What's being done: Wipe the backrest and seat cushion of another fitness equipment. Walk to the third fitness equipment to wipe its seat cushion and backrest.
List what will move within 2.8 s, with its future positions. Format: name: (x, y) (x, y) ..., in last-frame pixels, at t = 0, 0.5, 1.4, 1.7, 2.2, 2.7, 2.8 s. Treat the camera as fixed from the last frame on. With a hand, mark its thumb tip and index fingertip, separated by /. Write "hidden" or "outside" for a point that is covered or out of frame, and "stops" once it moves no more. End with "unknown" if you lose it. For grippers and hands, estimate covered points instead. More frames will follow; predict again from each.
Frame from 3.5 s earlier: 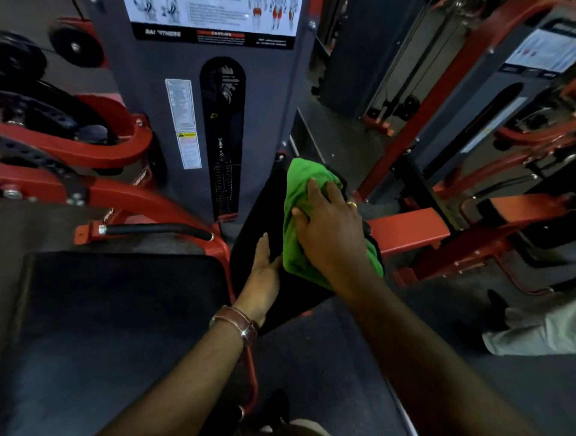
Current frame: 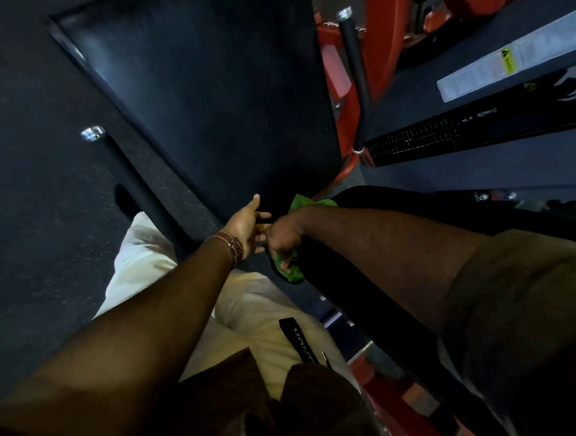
left hand: (258, 197)/(274, 218) (322, 195)/(323, 228) outside outside unknown

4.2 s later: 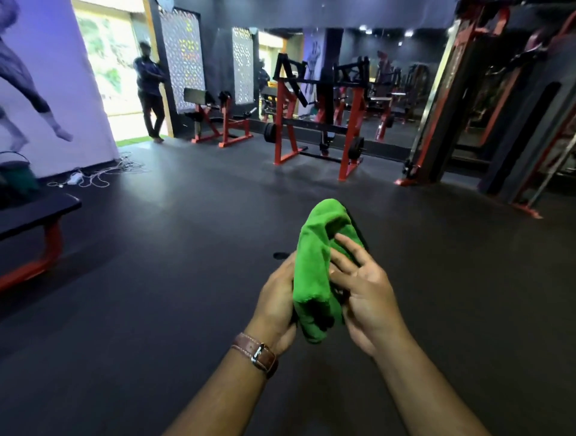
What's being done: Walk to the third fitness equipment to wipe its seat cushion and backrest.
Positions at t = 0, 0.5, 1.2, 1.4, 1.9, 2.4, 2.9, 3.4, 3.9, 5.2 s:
green microfiber cloth: (320, 265) (286, 135) (270, 108) (261, 108) (268, 100) (263, 103) (256, 96) (251, 91) (246, 88) (275, 84)
left hand: (297, 242)/(317, 242) (278, 136)/(291, 126) (265, 104)/(270, 101) (257, 108)/(261, 102) (265, 98)/(268, 99) (259, 100)/(259, 101) (252, 96)/(253, 95) (248, 88)/(247, 90) (244, 85)/(244, 86) (275, 81)/(276, 81)
right hand: (319, 260)/(327, 231) (299, 131)/(311, 135) (276, 106)/(276, 106) (270, 106)/(269, 107) (274, 100)/(272, 102) (265, 101)/(264, 102) (258, 95)/(258, 96) (252, 90)/(255, 88) (248, 87)/(248, 88) (278, 84)/(278, 84)

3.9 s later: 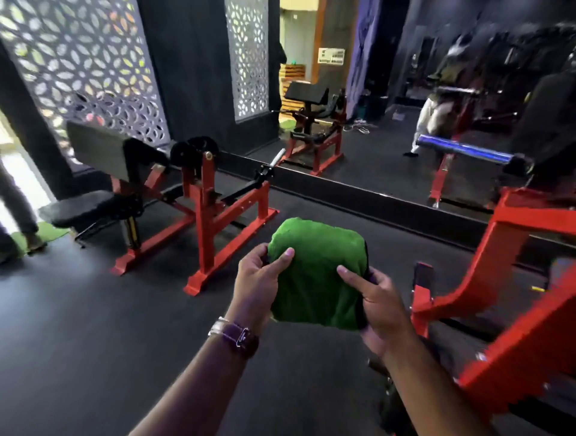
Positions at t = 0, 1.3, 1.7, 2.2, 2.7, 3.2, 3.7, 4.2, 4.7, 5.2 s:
green microfiber cloth: (318, 272) (380, 112) (432, 117) (508, 128) outside outside outside outside outside outside
left hand: (293, 251)/(292, 248) (379, 101)/(381, 100) (432, 110)/(435, 107) (508, 123)/(513, 121) outside outside outside outside outside outside
right hand: (339, 274)/(334, 264) (391, 112)/(390, 113) (443, 119)/(444, 116) (516, 131)/(519, 130) outside outside outside outside outside outside

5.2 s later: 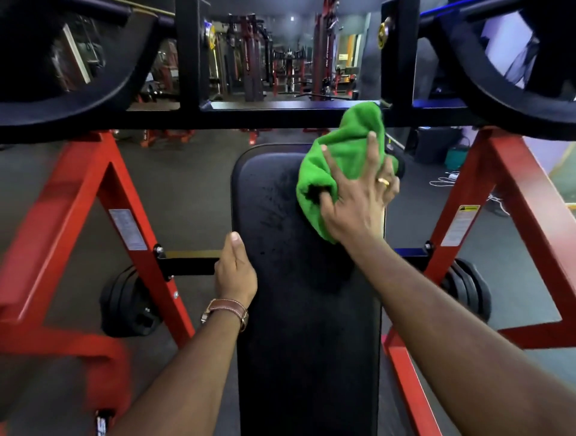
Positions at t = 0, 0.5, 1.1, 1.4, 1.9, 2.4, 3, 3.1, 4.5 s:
green microfiber cloth: (344, 168) (345, 200) (342, 182) (269, 182) (328, 167) (306, 260) (269, 274) (290, 290) (251, 310)
left hand: (232, 237)/(238, 238) (229, 237)/(240, 245) (227, 239)/(236, 238) (226, 240)/(234, 241) (225, 239)/(239, 244) (230, 241)/(240, 243) (230, 264)/(244, 272) (229, 263)/(249, 275) (242, 346)/(238, 336)
right hand: (323, 192)/(328, 148) (314, 202)/(321, 177) (305, 191)/(315, 149) (248, 208)/(237, 164) (301, 171)/(316, 130) (302, 279)/(299, 235) (263, 290)/(254, 253) (291, 307)/(283, 267) (242, 339)/(231, 311)

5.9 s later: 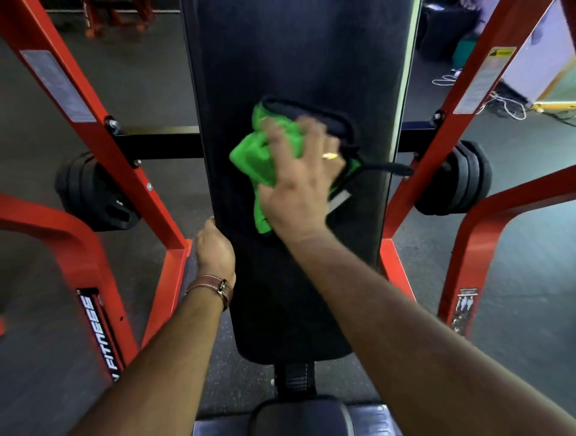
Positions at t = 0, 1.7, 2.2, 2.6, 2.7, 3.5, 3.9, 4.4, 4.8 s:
green microfiber cloth: (288, 157) (296, 296) (250, 277) (294, 266) (308, 263) (289, 284) (298, 351) (260, 320) (329, 349)
left hand: (215, 225)/(229, 220) (226, 291)/(231, 283) (229, 291)/(248, 286) (224, 326)/(216, 314) (228, 326)/(225, 314) (238, 317)/(253, 312) (238, 338)/(252, 328) (250, 342)/(257, 332) (246, 352)/(257, 337)
right hand: (263, 189)/(260, 138) (289, 310)/(284, 277) (243, 300)/(228, 276) unknown

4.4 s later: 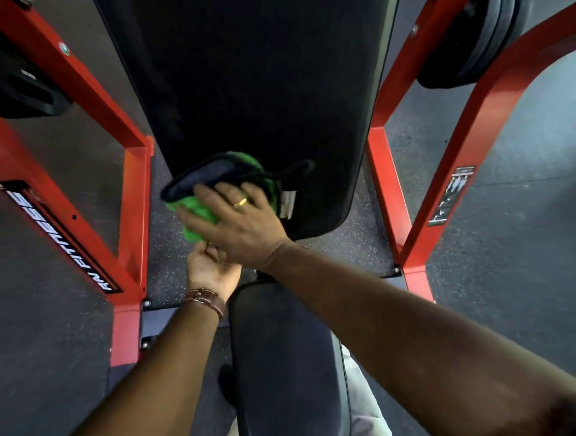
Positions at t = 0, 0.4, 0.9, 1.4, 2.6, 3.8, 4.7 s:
green microfiber cloth: (220, 193) (308, 224) (297, 232) (343, 207) (382, 105) hidden hidden
left hand: (215, 223)/(221, 211) (213, 235)/(224, 219) (216, 233)/(227, 224) (250, 182)/(257, 177) outside outside unknown
right hand: (214, 231)/(195, 216) (309, 230)/(287, 215) (287, 245)/(266, 242) (342, 217)/(369, 184) (372, 81)/(385, 61) unknown

